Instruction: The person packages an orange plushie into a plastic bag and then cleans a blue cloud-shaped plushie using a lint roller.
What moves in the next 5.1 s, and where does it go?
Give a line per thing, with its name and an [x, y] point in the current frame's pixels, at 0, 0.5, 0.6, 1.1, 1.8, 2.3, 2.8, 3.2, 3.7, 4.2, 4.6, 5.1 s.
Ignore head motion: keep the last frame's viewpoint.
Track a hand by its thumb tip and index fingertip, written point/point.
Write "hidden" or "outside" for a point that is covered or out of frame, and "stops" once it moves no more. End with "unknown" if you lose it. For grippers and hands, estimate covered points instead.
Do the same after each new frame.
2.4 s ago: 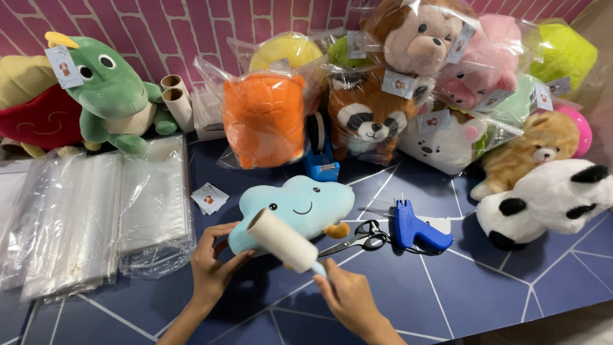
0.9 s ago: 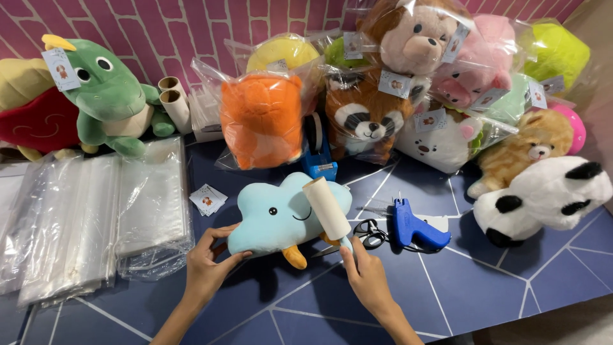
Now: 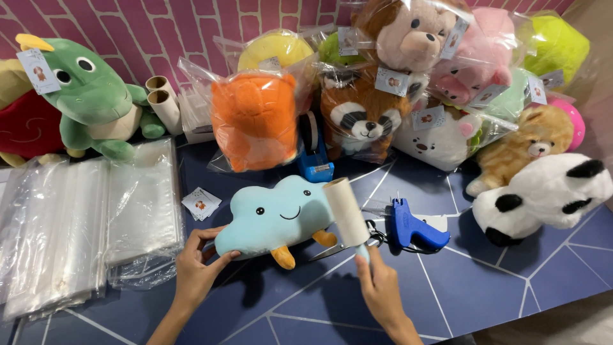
lint roller with light blue handle: [349, 218] [356, 208] [353, 212] [342, 215] [331, 214] [343, 214] [357, 205] [345, 215] [351, 211] [326, 225] [289, 247] [317, 230]
left hand: [237, 253]/[224, 238] [238, 253]/[225, 240] [237, 251]/[224, 239] [233, 250]/[222, 238] [220, 239]/[213, 238] [223, 242]/[215, 239] [224, 243]/[216, 238] [237, 253]/[223, 241] [247, 264]/[229, 244] [248, 268]/[233, 251] [244, 267]/[239, 262] [240, 257]/[236, 249]
right hand: [359, 260]/[358, 261] [366, 252]/[369, 253] [363, 256]/[363, 254] [358, 260]/[360, 255] [349, 258]/[352, 259] [354, 254]/[356, 253] [364, 243]/[361, 252] [355, 252]/[353, 259] [358, 251]/[357, 252] [343, 262]/[343, 261] [317, 277]/[319, 266] [334, 266]/[334, 264]

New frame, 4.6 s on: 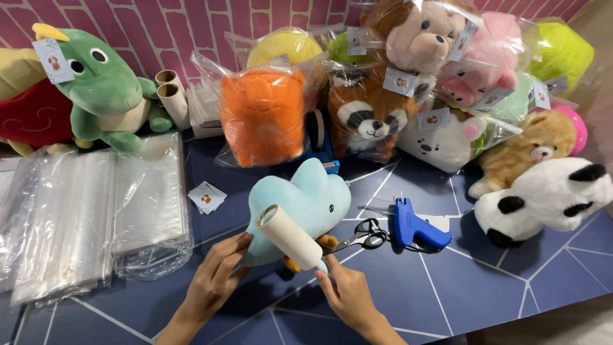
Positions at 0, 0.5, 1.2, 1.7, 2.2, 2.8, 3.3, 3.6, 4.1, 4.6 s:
light blue cloud plushie: [295, 209] [293, 207] [295, 206] [289, 204] [239, 203] [258, 214] [268, 212] [265, 213] [279, 211] [277, 210]
lint roller with light blue handle: [294, 241] [323, 226] [317, 207] [357, 210] [379, 204] [403, 206] [401, 207] [369, 211] [315, 211] [326, 201]
left hand: [251, 259]/[246, 253] [247, 249]/[244, 240] [238, 247]/[242, 241] [243, 252]/[236, 231] [195, 245]/[178, 220] [328, 216]/[331, 213] [247, 226]/[236, 190] [227, 259]/[209, 206] [253, 255]/[226, 220] [250, 252]/[226, 223]
right hand: [322, 272]/[323, 261] [339, 261]/[338, 259] [336, 245]/[341, 249] [364, 246]/[349, 245] [377, 241]/[361, 243] [395, 244]/[380, 243] [395, 246]/[378, 238] [374, 250]/[358, 246] [326, 250]/[330, 252] [333, 239]/[338, 246]

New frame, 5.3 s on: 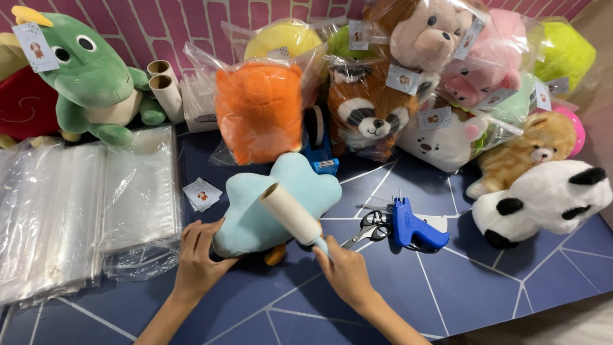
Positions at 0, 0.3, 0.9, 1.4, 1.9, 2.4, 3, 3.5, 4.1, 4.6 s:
lint roller with light blue handle: [296, 218] [281, 226] [269, 237] [343, 187] [347, 203] [316, 208] [284, 230] [297, 225] [294, 222] [288, 218]
right hand: [318, 249]/[326, 246] [306, 259]/[313, 243] [297, 270]/[308, 266] [355, 233]/[349, 248] [350, 239]/[335, 246] [329, 242]/[321, 245] [309, 261]/[312, 255] [320, 255]/[324, 251] [314, 257]/[317, 251] [309, 254]/[310, 252]

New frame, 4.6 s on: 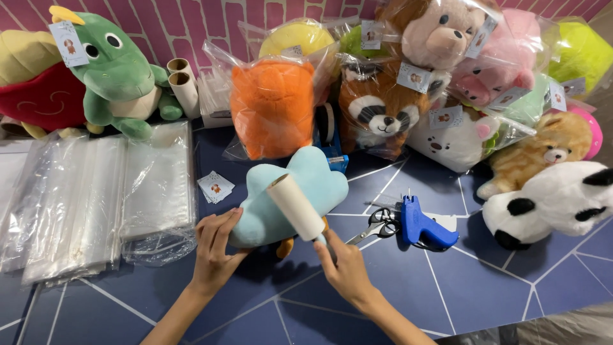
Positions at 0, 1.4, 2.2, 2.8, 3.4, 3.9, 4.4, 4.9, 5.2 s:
lint roller with light blue handle: [299, 212] [341, 199] [323, 209] [299, 228] [332, 191] [316, 197] [289, 220] [291, 225] [277, 234]
right hand: [318, 248]/[319, 246] [353, 233]/[344, 233] [339, 246]/[336, 239] [324, 258]/[325, 251] [345, 229]/[343, 227] [334, 236]/[334, 232] [315, 251]/[317, 247] [319, 255]/[323, 252] [309, 261]/[313, 260]

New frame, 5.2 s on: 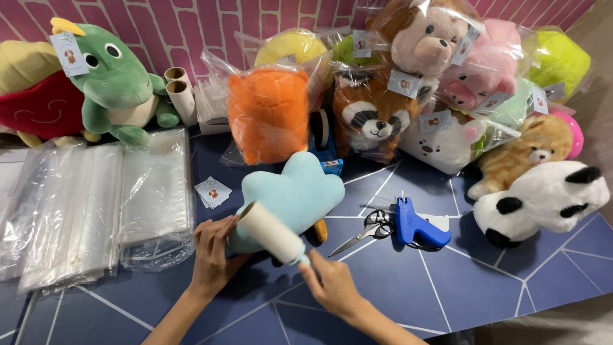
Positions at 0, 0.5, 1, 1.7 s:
lint roller with light blue handle: [275, 237] [306, 221] [321, 205] [286, 227]
right hand: [306, 262]/[310, 261] [322, 255]/[320, 254] [337, 241]/[341, 251] [317, 261]/[321, 260]

